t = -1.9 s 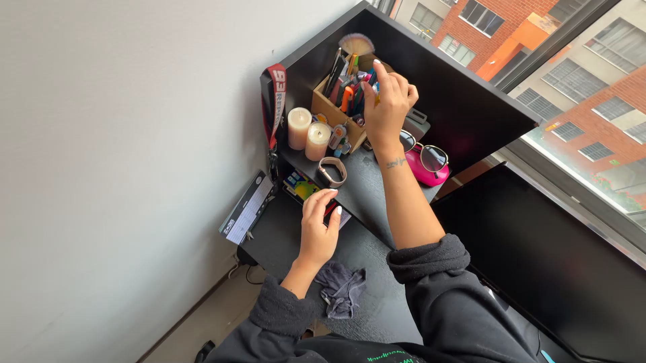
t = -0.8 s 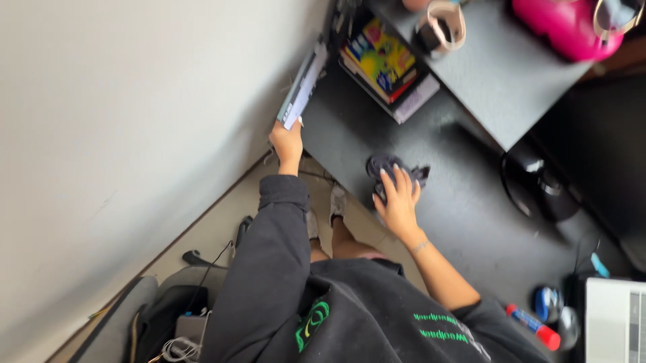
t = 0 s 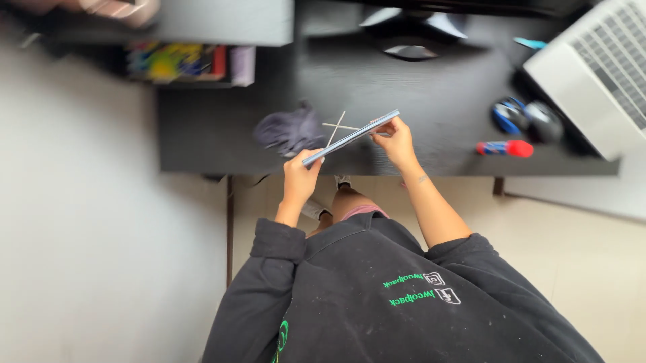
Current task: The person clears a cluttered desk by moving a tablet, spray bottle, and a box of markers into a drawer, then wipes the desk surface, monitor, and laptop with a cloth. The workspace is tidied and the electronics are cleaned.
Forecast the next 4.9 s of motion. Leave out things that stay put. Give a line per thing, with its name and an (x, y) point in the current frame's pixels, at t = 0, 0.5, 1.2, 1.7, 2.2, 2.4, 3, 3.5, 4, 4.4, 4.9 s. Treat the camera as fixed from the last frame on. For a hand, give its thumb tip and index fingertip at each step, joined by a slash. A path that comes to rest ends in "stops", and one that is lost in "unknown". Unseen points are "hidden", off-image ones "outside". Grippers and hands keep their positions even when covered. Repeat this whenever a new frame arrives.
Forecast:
desk calendar: (350, 138) (459, 95) (481, 88) (481, 88) (481, 88) (481, 88) (481, 88) (481, 92) (463, 97) (475, 95) (434, 98)
glue stick with red cap: (505, 148) (505, 148) (483, 147) (354, 35) outside outside outside stops
light blue pen: (530, 43) (530, 43) (530, 43) (530, 43) (530, 43) (530, 43) (530, 43) (530, 43) (527, 44) (558, 7) (409, 57)
left hand: (322, 158)/(323, 156) (426, 97)/(427, 91) (497, 138)/(497, 116) (348, 85)/(325, 55) outside outside outside (459, 101)/(469, 85) (487, 94)/(496, 80) (501, 84)/(508, 66) (386, 89)/(377, 69)
right hand: (370, 137)/(377, 122) (455, 120)/(467, 117) (492, 153)/(502, 138) (355, 43)/(364, 1) outside outside outside (528, 47)/(529, 42) (495, 45)/(492, 44) (541, 49)/(543, 50) (421, 50)/(421, 49)

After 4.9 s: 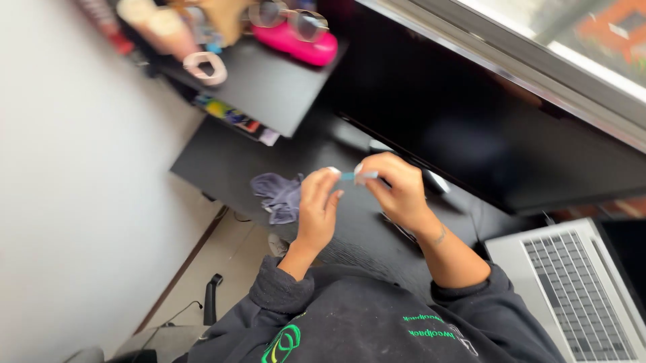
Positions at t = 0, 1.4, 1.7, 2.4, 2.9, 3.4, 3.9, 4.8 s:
gray-purple cloth: (278, 197) (278, 197) (278, 197) (278, 197) (287, 182) (296, 88) (298, 108) (329, 96)
yellow colored pencil box: (221, 104) (221, 104) (221, 93) (224, 94) (172, 143) (188, 142) (166, 146) (144, 153)
black notebook with colored tabs: hidden hidden hidden (279, 98) (234, 162) hidden hidden hidden
stack of notebooks and papers: (254, 130) (254, 130) (265, 109) (249, 112) (195, 158) (205, 156) (173, 157) (137, 162)
left hand: (340, 189)/(339, 173) (220, 155)/(216, 145) (228, 112)/(229, 123) (219, 116)/(220, 128) (185, 172)/(181, 187) (197, 176)/(187, 187) (194, 176)/(174, 186) (194, 179)/(180, 175)
right hand: (360, 175)/(357, 174) (255, 140)/(254, 127) (309, 103)/(315, 105) (285, 130)/(288, 123) (255, 189)/(260, 178) (289, 102)/(286, 88) (286, 114)/(276, 111) (325, 111)/(312, 94)

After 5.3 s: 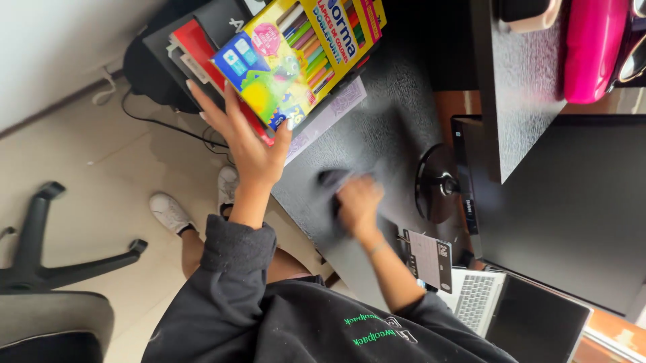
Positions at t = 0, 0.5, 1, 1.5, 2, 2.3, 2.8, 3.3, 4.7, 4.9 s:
gray-purple cloth: (345, 190) (339, 223) (331, 226) (331, 226) (331, 226) (331, 226) (331, 226) (354, 237) (389, 213) (426, 193)
yellow colored pencil box: (300, 55) (313, 64) (309, 61) (349, 81) (360, 105) (352, 62) (310, 20) stops
black smartphone: hidden hidden hidden outside (321, 10) (293, 22) (312, 9) (330, 64) (393, 190) (370, 215)
black notebook with colored tabs: hidden hidden (334, 100) hidden hidden hidden (317, 96) stops
stack of notebooks and papers: (268, 76) (291, 91) (293, 94) (247, 73) (300, 112) stops
left hand: (287, 124)/(227, 81) (276, 143)/(215, 98) (269, 105)/(213, 65) (282, 91)/(272, 70) (296, 52)/outside (281, 77)/(240, 2) (292, 72)/outside (309, 80)/(293, 59) (330, 202)/(336, 183) (322, 213)/(329, 194)
right hand: (343, 191)/(334, 188) (337, 252)/(331, 241) (326, 116)/(345, 96) (342, 115)/(343, 99) (351, 134)/(358, 122) (325, 80)/(347, 69) (323, 100)/(352, 72) (337, 229)/(352, 214) (365, 197)/(371, 186) (395, 190)/(399, 182)

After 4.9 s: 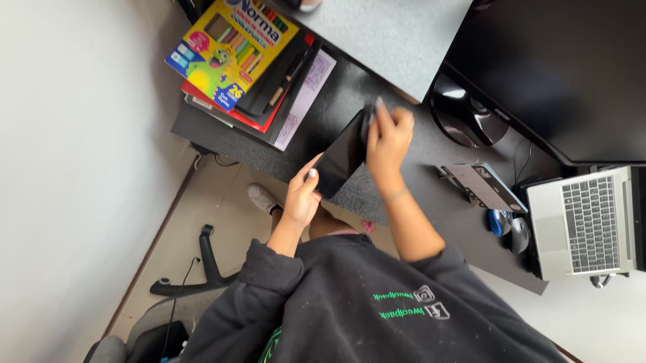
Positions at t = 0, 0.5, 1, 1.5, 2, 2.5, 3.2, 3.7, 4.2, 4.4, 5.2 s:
gray-purple cloth: (373, 119) (363, 126) (353, 171) (317, 175) stops
yellow colored pencil box: (231, 49) (231, 49) (231, 49) (221, 40) (243, 47) (247, 45) (264, 25) (266, 17) (268, 13) (269, 16) (264, 14)
black smartphone: (340, 155) (334, 160) (310, 138) (252, 52) (226, 43) outside stops
stack of notebooks and papers: (268, 99) (268, 99) (268, 99) (268, 99) (268, 99) (263, 85) (271, 51) (273, 47) (266, 43) (261, 47) (222, 50)
left hand: (313, 169)/(320, 153) (307, 167)/(314, 152) (278, 154)/(287, 137) (206, 88)/(174, 70) (207, 86)/(172, 72) (244, 108)/(212, 106) (261, 48)/(231, 47) (280, 52)/(229, 41) (287, 57)/(231, 32) (286, 57)/(245, 32) (286, 51)/(263, 34)
right hand: (369, 128)/(367, 121) (362, 127)/(362, 114) (363, 164)/(367, 153) (277, 55)/(298, 46) (260, 49)/(288, 33) (258, 142)/(290, 92) (277, 83)/(307, 29) (281, 60)/(319, 29) (290, 58)/(318, 15) (283, 59)/(322, 10) (282, 68)/(307, 26)

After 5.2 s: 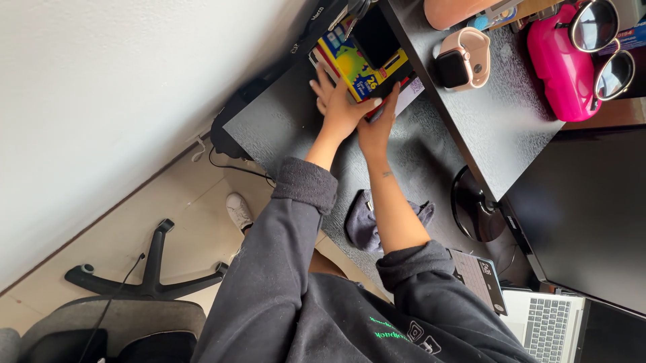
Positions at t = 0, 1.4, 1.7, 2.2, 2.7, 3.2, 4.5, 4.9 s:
yellow colored pencil box: (361, 56) (305, 106) (352, 67) (344, 69) (308, 92) (316, 87) (367, 56) (373, 49)
black smartphone: (374, 36) (310, 93) (361, 58) (356, 53) (315, 77) (318, 73) (381, 33) (381, 33)
black notebook with colored tabs: hidden (388, 47) (423, 135) (401, 131) (384, 71) (391, 47) hidden hidden
left hand: (378, 98)/(359, 74) (290, 148)/(279, 134) (333, 110)/(320, 104) (320, 102)/(310, 98) (285, 129)/(273, 121) (293, 130)/(286, 124) (360, 95)/(349, 81) (366, 85)/(353, 73)
right hand: (359, 109)/(400, 84) (408, 72)/(407, 69) (426, 161)/(432, 151) (397, 170)/(411, 159) (349, 119)/(389, 99) (367, 88)/(406, 71) (358, 109)/(389, 87) (369, 93)/(388, 69)

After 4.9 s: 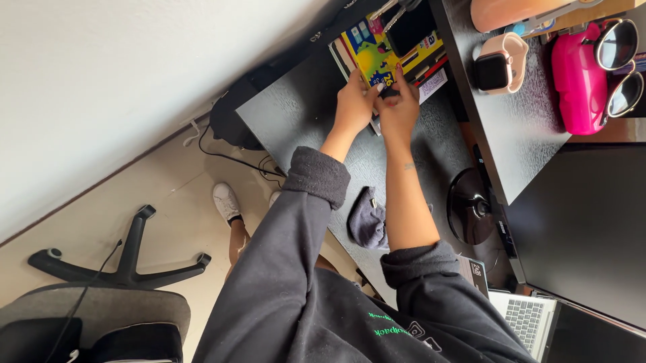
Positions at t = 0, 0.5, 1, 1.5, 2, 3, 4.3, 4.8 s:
yellow colored pencil box: (389, 48) (389, 47) (357, 96) (347, 107) (331, 124) (340, 156) (388, 64) (397, 56)
black smartphone: (410, 30) (410, 30) (386, 67) (393, 77) (404, 138) (415, 141) stops
left hand: (380, 84)/(367, 71) (374, 79)/(367, 65) (344, 139)/(334, 111) (328, 154)/(320, 127) (306, 177)/(297, 151) (299, 179)/(275, 142) (361, 130)/(376, 105) (371, 76)/(380, 74)
right hand: (380, 92)/(401, 70) (385, 89)/(407, 79) (351, 98)/(382, 63) (364, 108)/(382, 92) (402, 157)/(404, 157) (377, 149)/(386, 135) (392, 82)/(388, 86) (356, 109)/(392, 74)

